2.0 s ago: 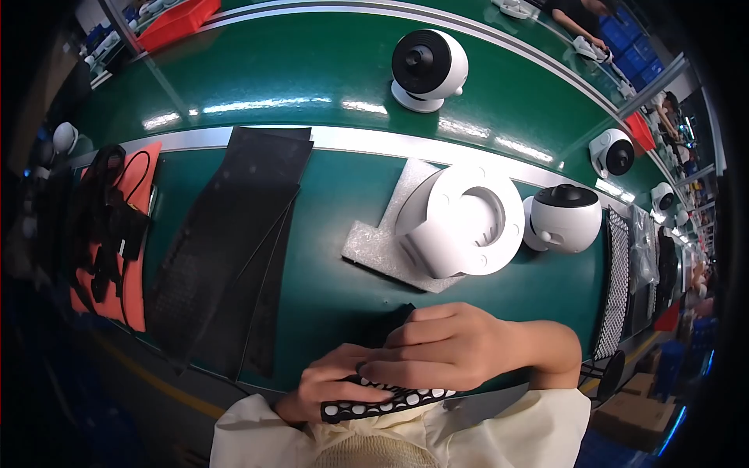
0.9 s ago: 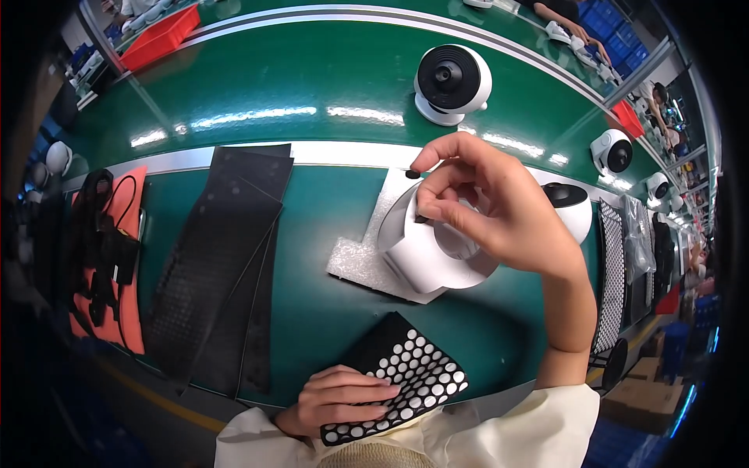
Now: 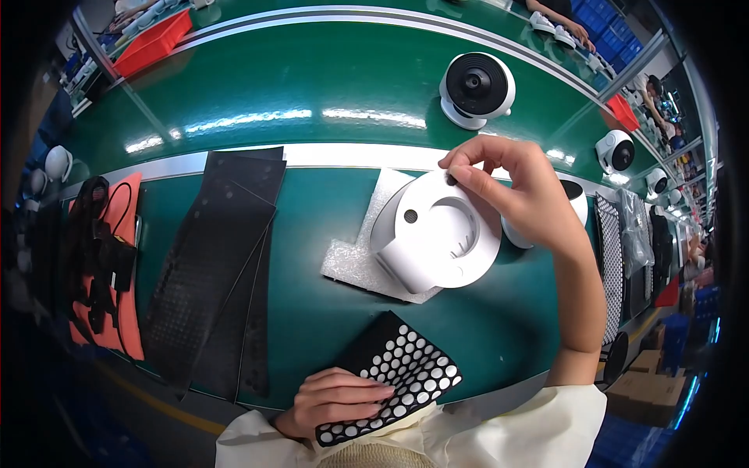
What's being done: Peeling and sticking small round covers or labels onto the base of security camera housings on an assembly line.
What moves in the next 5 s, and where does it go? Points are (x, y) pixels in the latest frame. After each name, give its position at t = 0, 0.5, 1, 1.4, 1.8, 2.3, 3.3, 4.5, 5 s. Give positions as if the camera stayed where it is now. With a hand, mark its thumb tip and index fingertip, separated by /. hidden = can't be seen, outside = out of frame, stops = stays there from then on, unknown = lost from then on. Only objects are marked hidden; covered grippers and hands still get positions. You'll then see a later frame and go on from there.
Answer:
black dotted sticker sheet: (393, 377) (382, 366) (347, 371) (351, 379) (371, 351) (377, 354) (371, 353) (377, 351) (382, 353)
white security camera: (433, 232) (433, 232) (433, 232) (433, 232) (433, 232) (433, 232) (433, 232) (435, 224) (467, 238)
small round black pad: (411, 215) (411, 215) (411, 215) (411, 215) (411, 215) (411, 215) (411, 215) (411, 215) (463, 252)
small round black pad: hidden hidden hidden hidden hidden (456, 268) (456, 279) (456, 279) (487, 285)
small round black pad: hidden hidden hidden hidden hidden (451, 238) (489, 246) hidden hidden
left hand: (370, 428)/(377, 406) (339, 395)/(327, 379) (341, 381)/(331, 361) (351, 382)/(345, 363) (343, 378)/(313, 358) (341, 380)/(320, 365) (332, 377)/(315, 364) (348, 370)/(338, 358) (357, 370)/(347, 356)
right hand: (458, 173)/(461, 176) (465, 197)/(462, 180) (386, 375)/(374, 347) (390, 369)/(365, 357) (440, 336)/(433, 327) (476, 267)/(468, 237) (503, 248)/(500, 244) (485, 233)/(488, 216) (482, 249)/(487, 235)

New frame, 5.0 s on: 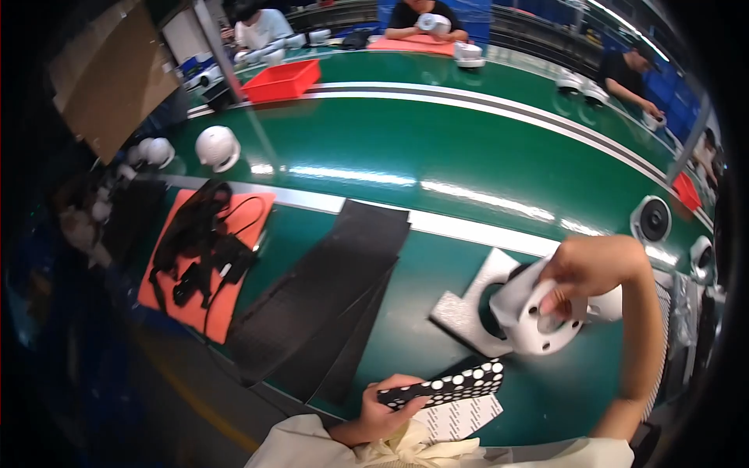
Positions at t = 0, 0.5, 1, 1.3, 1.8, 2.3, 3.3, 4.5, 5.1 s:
black dotted sticker sheet: (451, 388) (445, 391) (431, 378) (414, 364) (389, 363) (410, 374) (476, 385) stops
white security camera: (538, 309) (514, 164) (605, 207) stops
white security camera: (651, 219) (651, 219) (651, 219) (651, 219) (687, 225) (706, 233) (504, 310) (501, 291) (501, 291)
left hand: (425, 399)/(421, 385) (415, 399)/(410, 385) (397, 388)/(387, 375) (380, 364)/(371, 346) (337, 355)/(338, 333) (360, 371)/(346, 342) (438, 406)/(431, 377) (451, 403)/(454, 382) (445, 404)/(447, 382)
right hand: (547, 309)/(552, 301) (506, 208)/(504, 200) (593, 212)/(607, 229) (646, 256)/(652, 258) (652, 251)/(654, 245) (676, 233)/(669, 230) (531, 282)/(526, 288) (522, 334)/(526, 317) (519, 288)/(525, 267)

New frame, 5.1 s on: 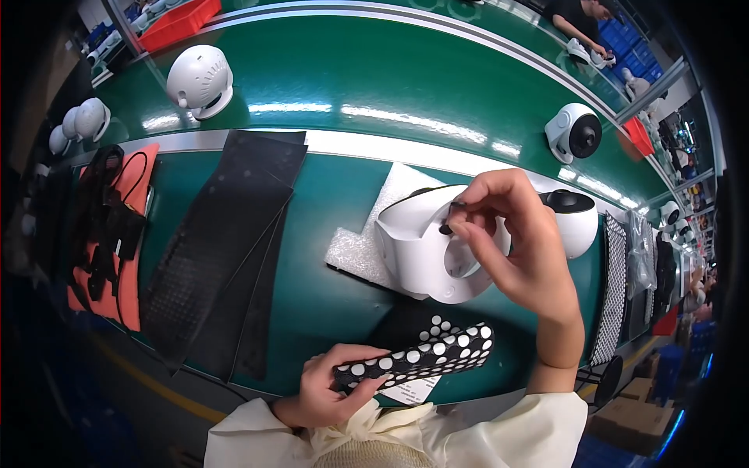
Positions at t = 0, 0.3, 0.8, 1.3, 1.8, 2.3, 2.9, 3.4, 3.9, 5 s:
black dotted sticker sheet: (421, 356) (420, 356) (417, 350) (419, 345) (397, 370) (405, 353) (423, 331) (422, 329) (421, 327) (419, 322)
small round black pad: (446, 229) (441, 224) (441, 200) stops
small round black pad: (456, 206) (423, 239) (483, 211) (481, 200) (479, 189) stops
small round black pad: hidden hidden hidden hidden hidden hidden (457, 268) (442, 265) (426, 250) (426, 250)
left hand: (380, 377)/(377, 351) (380, 376)/(375, 352) (374, 374)/(369, 349) (379, 368)/(374, 343) (388, 361)/(384, 344) (390, 354)/(390, 337) (388, 354)/(382, 347) (383, 355)/(381, 341) (380, 352)/(373, 343) (379, 343)/(370, 332)
right hand: (461, 229)/(469, 201) (462, 255)/(440, 240) (502, 216)/(499, 207) (511, 245)/(499, 200) (400, 364)/(375, 338) (420, 361)/(394, 332) (473, 267)/(472, 233) (467, 270)/(458, 266) (493, 256)/(489, 241) (484, 246)/(477, 233)

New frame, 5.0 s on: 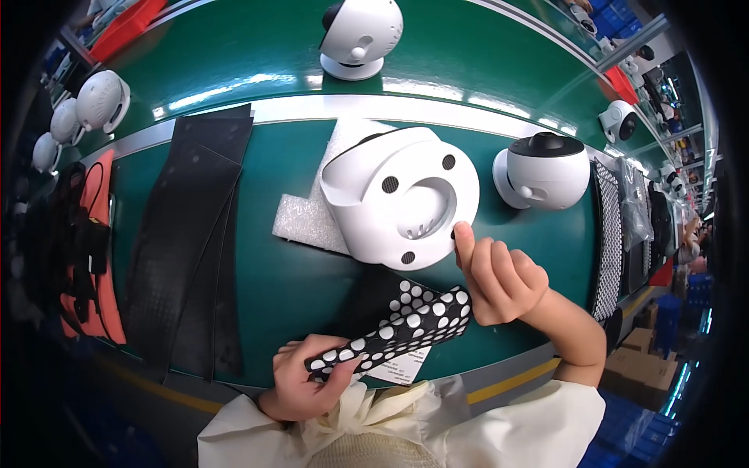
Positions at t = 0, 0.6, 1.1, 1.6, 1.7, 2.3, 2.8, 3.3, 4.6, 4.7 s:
black dotted sticker sheet: (400, 332) (383, 332) (372, 330) (365, 341) (363, 339) (348, 341) (354, 346) (328, 342) (311, 358) (313, 353)
white security camera: (400, 199) (400, 199) (359, 195) outside outside (185, 8) stops
white security camera: (360, 36) (360, 36) (360, 36) (360, 36) (360, 36) (447, 38) (465, 47) (297, 226) (335, 197) (335, 197)
small round black pad: (390, 184) (390, 184) (369, 175) hidden hidden hidden hidden hidden hidden hidden
small round black pad: (448, 161) (448, 161) (429, 162) hidden hidden hidden hidden hidden hidden hidden
small round black pad: (407, 257) (407, 257) (376, 246) hidden hidden hidden hidden hidden hidden hidden
small round black pad: (454, 233) (441, 229) (420, 237) hidden hidden hidden hidden hidden hidden hidden
left hand: (354, 359)/(343, 348) (341, 359)/(330, 346) (332, 356)/(323, 343) (331, 357)/(322, 344) (329, 355)/(320, 341) (320, 360)/(309, 345) (323, 359)/(313, 345) (293, 367)/(278, 346) (316, 361)/(305, 346) (309, 348)/(301, 332)
right hand: (480, 241)/(471, 226) (449, 262)/(444, 163) (389, 188)/(408, 162) (311, 63)/(310, 59) (323, 47)/(318, 40) (378, 69)/(403, 58) (468, 30)/(481, 33) (328, 172)/(349, 174) (340, 363)/(315, 349) (339, 347)/(314, 329)

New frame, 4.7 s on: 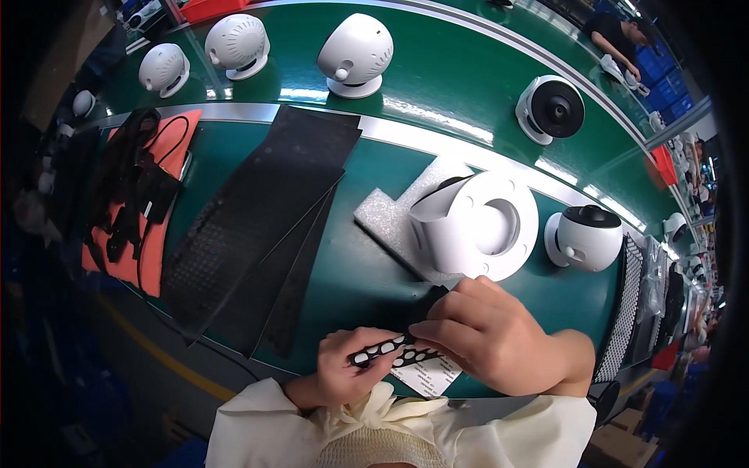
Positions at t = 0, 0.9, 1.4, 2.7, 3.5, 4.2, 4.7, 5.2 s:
black dotted sticker sheet: (407, 353) (432, 332) (430, 334) (424, 338) (414, 338) (419, 337) stops
small round black pad: hidden (469, 158) (495, 188) (508, 185) stops
small round black pad: hidden hidden hidden hidden hidden hidden (491, 241) (522, 269)
left hand: (394, 351)/(396, 334) (385, 353)/(382, 335) (384, 352)/(378, 334) (376, 351)/(371, 336) (373, 351)/(365, 337) (370, 346)/(362, 333) (379, 351)/(372, 336) (372, 352)/(364, 337)
right hand: (436, 350)/(427, 330) (484, 206)/(481, 162) (524, 207)/(521, 182) (458, 349)/(462, 314) (467, 337)/(450, 315) (494, 315)/(492, 310) (501, 276)/(502, 234) (530, 278)/(533, 266)

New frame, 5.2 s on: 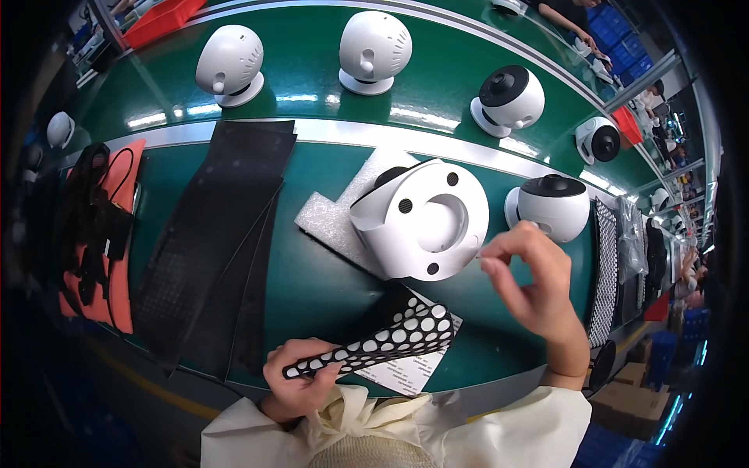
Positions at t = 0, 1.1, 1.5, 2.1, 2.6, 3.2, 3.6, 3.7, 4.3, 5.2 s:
black dotted sticker sheet: (389, 342) (388, 342) (382, 340) (383, 350) (356, 347) (368, 347) (359, 338) (357, 338) (363, 341) (306, 308)
white security camera: (420, 220) (420, 220) (414, 223) (397, 243) (229, 71) (279, 66) stops
white security camera: (229, 64) (229, 64) (229, 64) (229, 64) (229, 64) (386, 60) (403, 49) (421, 47) (480, 128) (447, 173)
small round black pad: (405, 206) (405, 206) (405, 206) (397, 220) hidden hidden hidden hidden hidden hidden
small round black pad: (433, 268) (433, 268) (433, 268) (390, 284) hidden hidden hidden hidden hidden hidden
small round black pad: (480, 256) (471, 246) (460, 260) (436, 285) hidden hidden hidden hidden hidden hidden
left hand: (337, 362)/(326, 348) (337, 363)/(321, 348) (334, 355)/(321, 346) (341, 358)/(331, 347) (303, 367)/(289, 349) (317, 372)/(304, 353) (308, 360)/(290, 339) (306, 357)/(289, 333) (309, 363)/(292, 343) (253, 321)/(247, 293)
right hand: (490, 264)/(490, 251) (478, 260)/(479, 239) (468, 248)/(473, 234) (405, 236)/(422, 246) (238, 125)/(243, 117) (331, 117)/(330, 113) (367, 96)/(367, 97) (392, 93)/(394, 94) (445, 187)/(446, 184) (581, 171)/(584, 167)

